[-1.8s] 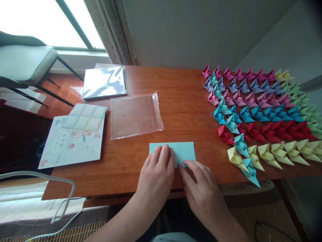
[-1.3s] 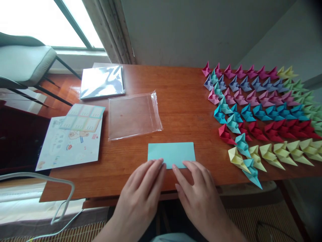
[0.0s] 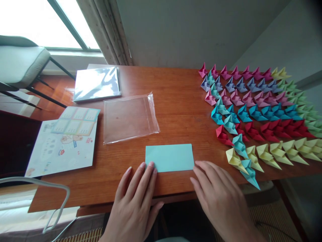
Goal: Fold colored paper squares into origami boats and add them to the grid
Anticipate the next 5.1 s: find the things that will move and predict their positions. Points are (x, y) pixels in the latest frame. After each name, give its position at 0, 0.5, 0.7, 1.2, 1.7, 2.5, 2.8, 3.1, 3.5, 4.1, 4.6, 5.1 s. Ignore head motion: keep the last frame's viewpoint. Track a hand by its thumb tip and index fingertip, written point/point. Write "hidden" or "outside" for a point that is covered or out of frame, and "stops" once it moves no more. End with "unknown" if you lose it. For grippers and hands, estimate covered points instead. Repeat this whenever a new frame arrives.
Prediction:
light blue origami paper: (170, 158) (170, 155) (171, 157) (175, 152) (185, 172) (179, 174) (179, 176) (180, 177) (179, 177) (181, 177) (184, 178) (184, 178)
left hand: (159, 198)/(158, 172) (160, 192)/(167, 174) (165, 183)/(172, 165) (165, 177)/(172, 164) (175, 185)/(180, 183) (173, 171)/(173, 174) (171, 171)/(171, 175) (170, 171)/(172, 176) (170, 172)/(172, 176) (172, 173)/(173, 175) (173, 173)/(172, 168) (170, 170)/(168, 172)
right hand: (196, 177)/(193, 168) (195, 173)/(187, 167) (194, 175)/(187, 177) (193, 174)/(186, 168) (192, 182)/(192, 184) (185, 166)/(184, 163) (184, 165)/(183, 167) (183, 166)/(183, 169) (184, 167)/(184, 170) (188, 170)/(188, 173) (191, 166)/(190, 170) (194, 167)/(194, 171)

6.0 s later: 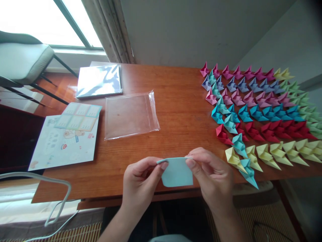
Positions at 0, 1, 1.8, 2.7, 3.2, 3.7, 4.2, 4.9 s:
light blue origami paper: (177, 171) (187, 162) (177, 171) (181, 168) (182, 165) (179, 165) (180, 166) (184, 171)
left hand: (168, 164)/(168, 169) (174, 170)/(174, 176) (168, 162)/(168, 167) (170, 167)/(172, 171) (172, 170)/(168, 181) (168, 168)/(168, 176) (172, 171)/(175, 151) (179, 182)/(180, 156)
right hand: (188, 160)/(188, 164) (201, 152)/(201, 153) (189, 158)/(186, 158) (195, 158)/(193, 158) (197, 154)/(195, 152) (189, 161)/(186, 164) (187, 163)/(184, 169) (194, 157)/(185, 163)

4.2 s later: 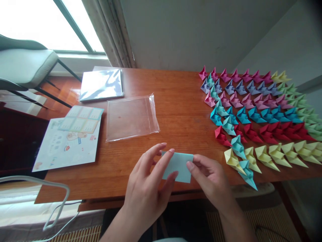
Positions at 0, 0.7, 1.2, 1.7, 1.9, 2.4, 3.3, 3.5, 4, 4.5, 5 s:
light blue origami paper: (179, 167) (183, 172) (183, 172) (172, 166) (174, 165) (175, 165) (172, 164) (172, 164) (172, 164) (172, 164) (171, 160)
left hand: (171, 172)/(174, 153) (178, 183)/(179, 157) (193, 198)/(195, 178) (154, 167)/(163, 158) (158, 167)/(167, 154) (158, 165)/(169, 153) (161, 164)/(173, 152) (162, 163)/(172, 151) (161, 163)/(171, 149) (161, 163)/(171, 149) (167, 170)/(173, 160)
right hand: (186, 164)/(183, 170) (192, 158)/(184, 165) (186, 162)/(182, 162) (187, 156)/(186, 157) (189, 156)/(187, 155) (189, 155)/(187, 155) (186, 173)/(175, 168) stops

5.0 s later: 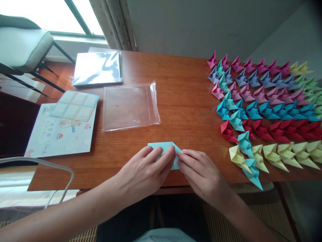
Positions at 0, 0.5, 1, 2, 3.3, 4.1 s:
light blue origami paper: (171, 153) (171, 154) (175, 157) (175, 157) (178, 152) (176, 149)
left hand: (166, 164)/(174, 154) (165, 170)/(175, 158) (162, 169)/(173, 157) (162, 168)/(173, 156) (170, 153)/(171, 146) (163, 151)/(170, 140)
right hand: (185, 170)/(176, 163) (185, 168)/(176, 163) (177, 143)/(181, 146) (206, 166)/(212, 173) (193, 147)/(192, 146) (192, 144)/(190, 142)

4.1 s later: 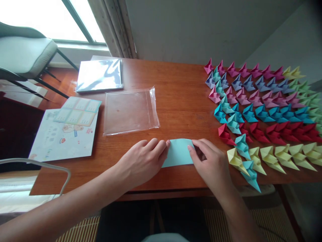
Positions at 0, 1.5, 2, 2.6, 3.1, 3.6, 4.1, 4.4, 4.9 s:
left hand: (162, 155)/(169, 143) (163, 156)/(169, 147) (165, 167)/(171, 160) (166, 167)/(173, 158) stops
right hand: (191, 147)/(189, 145) (185, 166)/(174, 160) (185, 166)/(174, 160) (184, 160)/(177, 156) (173, 139)/(176, 143) (172, 139)/(176, 142) (175, 141)/(184, 144) (188, 151)/(198, 154) (195, 158)/(198, 163)

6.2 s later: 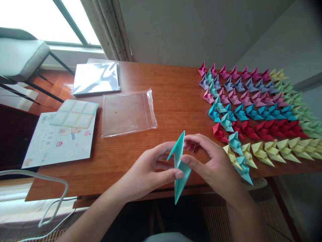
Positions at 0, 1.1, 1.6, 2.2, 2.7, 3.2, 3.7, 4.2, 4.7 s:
light blue origami paper: (180, 166) (178, 163) (177, 158) (175, 158) (177, 163) (176, 168) (178, 173) (175, 173) (174, 170)
left hand: (185, 175)/(186, 145) (181, 172)/(181, 145) (172, 161)/(169, 149) (164, 147)/(170, 143) (180, 160)/(177, 152) (179, 168)/(181, 167) (180, 166)/(173, 177) (178, 163)/(169, 176) (174, 159)/(165, 173)
right hand: (179, 157)/(181, 142) (177, 163)/(180, 143) (187, 156)/(180, 142) (193, 158)/(178, 150) (198, 164)/(185, 153) (184, 158)/(180, 155) (182, 153)/(179, 154) (178, 152)/(177, 159) (177, 155)/(179, 164)

